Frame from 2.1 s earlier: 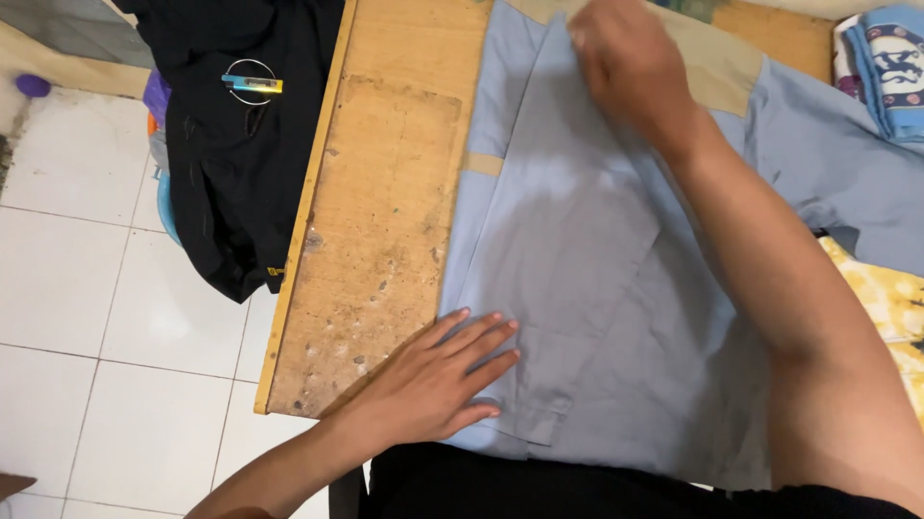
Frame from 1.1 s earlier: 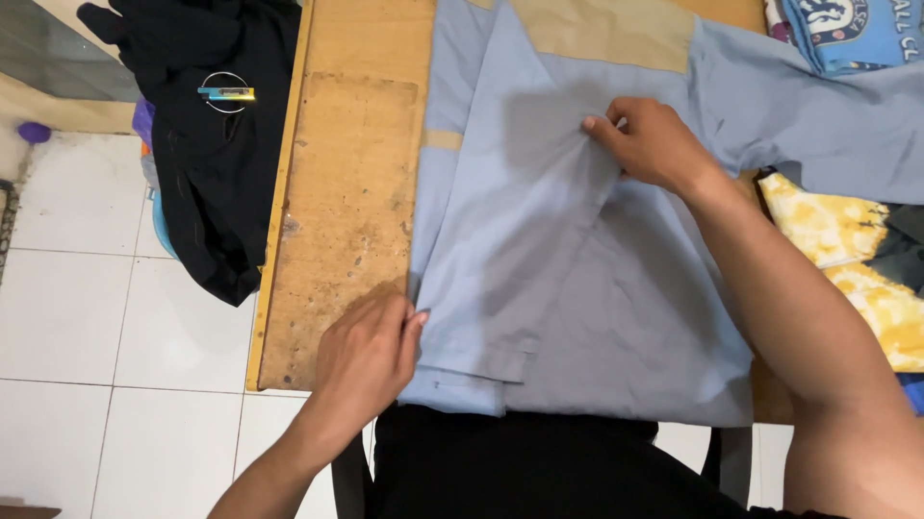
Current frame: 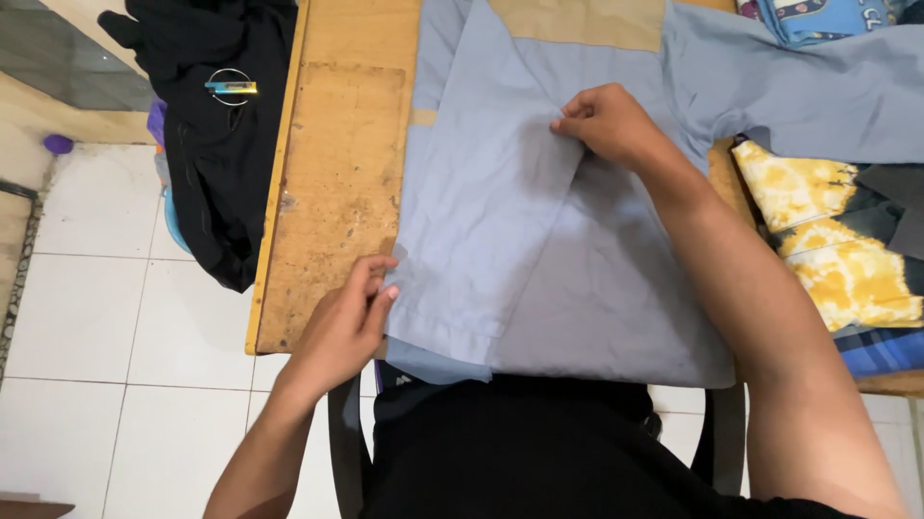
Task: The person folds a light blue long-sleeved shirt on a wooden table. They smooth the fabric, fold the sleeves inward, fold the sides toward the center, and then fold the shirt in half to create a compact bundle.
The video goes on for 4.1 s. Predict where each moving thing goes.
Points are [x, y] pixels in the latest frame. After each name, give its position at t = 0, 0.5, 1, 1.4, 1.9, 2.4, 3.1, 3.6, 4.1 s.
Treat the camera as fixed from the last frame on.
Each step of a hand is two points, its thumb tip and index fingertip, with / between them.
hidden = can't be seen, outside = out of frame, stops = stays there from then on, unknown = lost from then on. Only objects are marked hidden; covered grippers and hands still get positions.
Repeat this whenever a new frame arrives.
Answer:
light blue long-sleeved shirt with tan yoke: [563, 180] [559, 182] [563, 175] [563, 171] [557, 202] [560, 195] [560, 163] [560, 158] [559, 172]
left hand: [393, 292]/[394, 269] [402, 307]/[402, 282] [480, 266]/[475, 219] [442, 97]/[457, 95] [473, 52]/[465, 13] [449, 27]/outside [507, 116]/[500, 56] [494, 113]/[497, 56] [481, 47]/[473, 47]
right hand: [553, 126]/[566, 127] [555, 111]/[577, 104] [491, 305]/[486, 216] [759, 39]/[758, 42] outside/[874, 8] [847, 44]/[865, 44] [764, 109]/[753, 98] [559, 306]/[548, 295] [527, 334]/[517, 325]

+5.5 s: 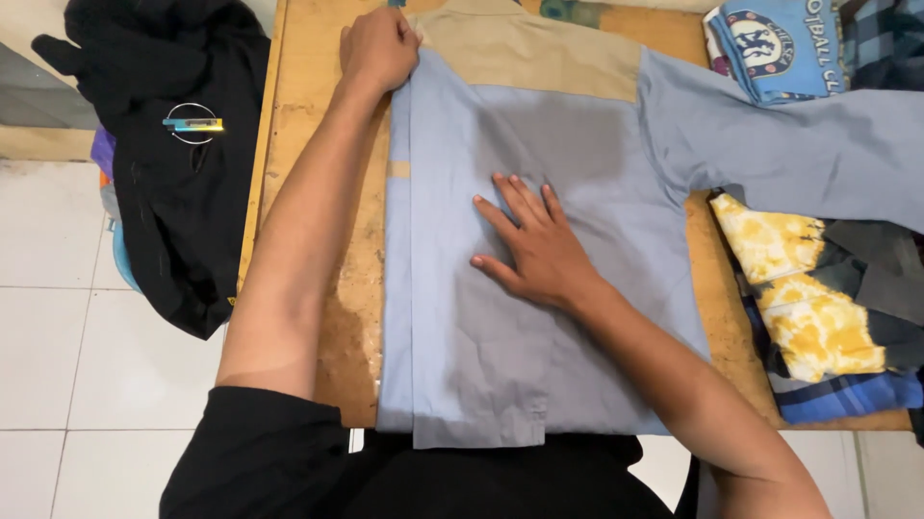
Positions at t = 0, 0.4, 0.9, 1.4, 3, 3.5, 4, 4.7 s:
light blue long-sleeved shirt with tan yoke: [537, 216] [539, 216] [538, 217] [536, 218] [530, 225] [532, 224] [536, 222] [549, 245]
left hand: [410, 31]/[401, 50] [450, 62]/[450, 39] [449, 84]/[443, 38] [449, 84]/[441, 38] unknown
right hand: [475, 260]/[477, 200] [475, 260]/[478, 196] [485, 267]/[486, 210] [543, 179]/[555, 192] [448, 429]/[407, 369] [474, 404]/[442, 340] [504, 293]/[501, 228] [511, 288]/[504, 227]

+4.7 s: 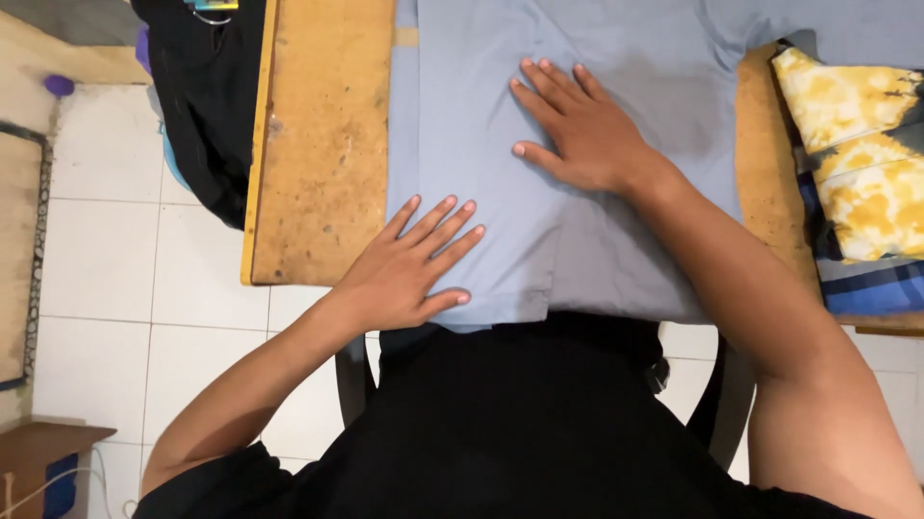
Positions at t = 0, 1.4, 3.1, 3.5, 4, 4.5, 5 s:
light blue long-sleeved shirt with tan yoke: [563, 101] [567, 96] hidden [555, 69] [560, 88] stops
left hand: [469, 297]/[483, 228] [479, 337]/[497, 243] unknown
right hand: [518, 147]/[513, 81] [599, 145]/[608, 72] unknown

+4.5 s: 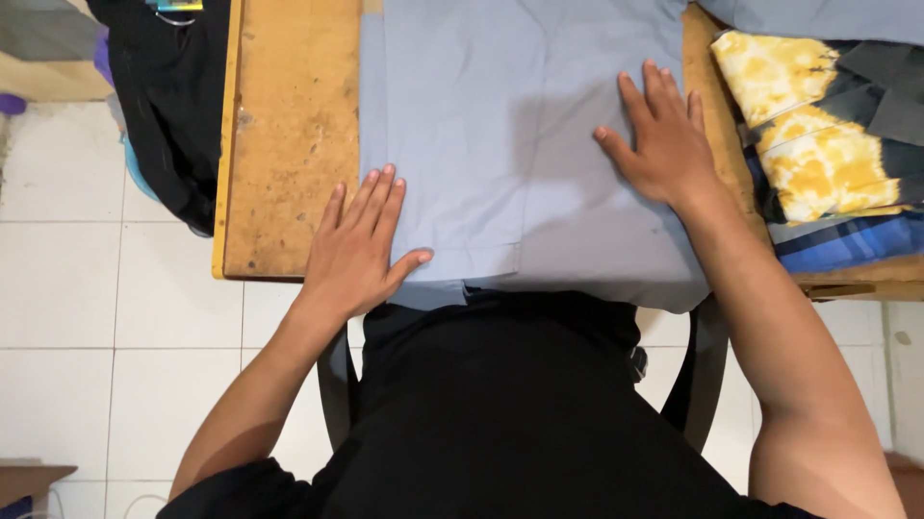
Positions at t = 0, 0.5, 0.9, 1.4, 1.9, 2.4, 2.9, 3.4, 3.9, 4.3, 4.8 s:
left hand: [429, 254]/[401, 179] [422, 252]/[395, 179] [425, 235]/[399, 179] [553, 184]/[555, 151] [594, 222]/[636, 173] [617, 155]/[648, 114] outside outside outside outside outside
right hand: [601, 130]/[623, 75] [599, 131]/[622, 75] [606, 131]/[628, 74] [669, 152]/[690, 121] [641, 237]/[677, 183] [744, 153]/[777, 122] outside outside outside outside [672, 45]/[692, 60]

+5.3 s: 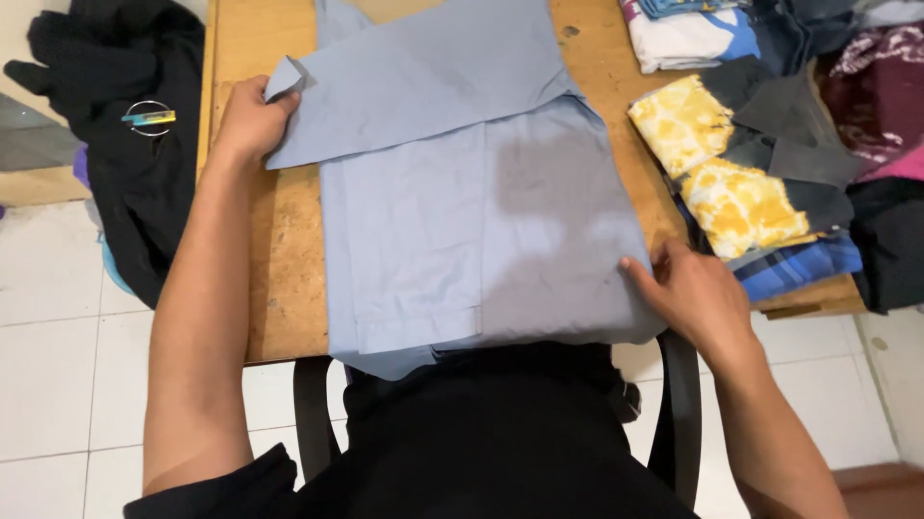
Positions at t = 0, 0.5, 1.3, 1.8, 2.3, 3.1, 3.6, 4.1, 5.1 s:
light blue long-sleeved shirt with tan yoke: [469, 151] [474, 157] [472, 159] [438, 138] [434, 144] [429, 149] [431, 154] [426, 161] [405, 152]
left hand: [295, 96]/[298, 93] [375, 46]/[365, 56] [393, 3]/[386, 14] unknown
right hand: [624, 262]/[658, 279] [659, 321]/[675, 332] [586, 305]/[598, 313] [477, 340]/[467, 331] [449, 192]/[462, 194] outside unknown

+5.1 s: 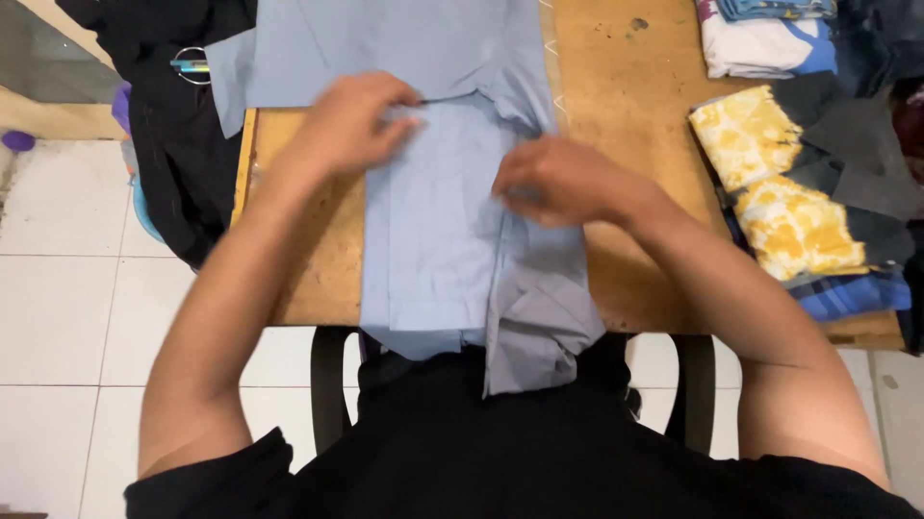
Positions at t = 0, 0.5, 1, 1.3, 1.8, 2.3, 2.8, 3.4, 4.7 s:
light blue long-sleeved shirt with tan yoke: [462, 130] [473, 148] [462, 145] [462, 147] [462, 144] [464, 152] [464, 150] [465, 156] [456, 138]
left hand: [415, 120]/[417, 103] [446, 150]/[448, 139] [445, 152]/[448, 138] [469, 196]/[470, 190] [552, 354]/[569, 316] [545, 404]/[520, 408] [534, 317]/[552, 324] [510, 378]/[523, 343] [397, 242]/[369, 187]
right hand: [503, 202]/[493, 197] [506, 270]/[499, 275] [461, 277]/[455, 270] [533, 225]/[522, 232] [500, 215]/[479, 163] [499, 212]/[479, 164] [499, 213]/[480, 162] [502, 213]/[485, 164] [537, 106]/[575, 137]

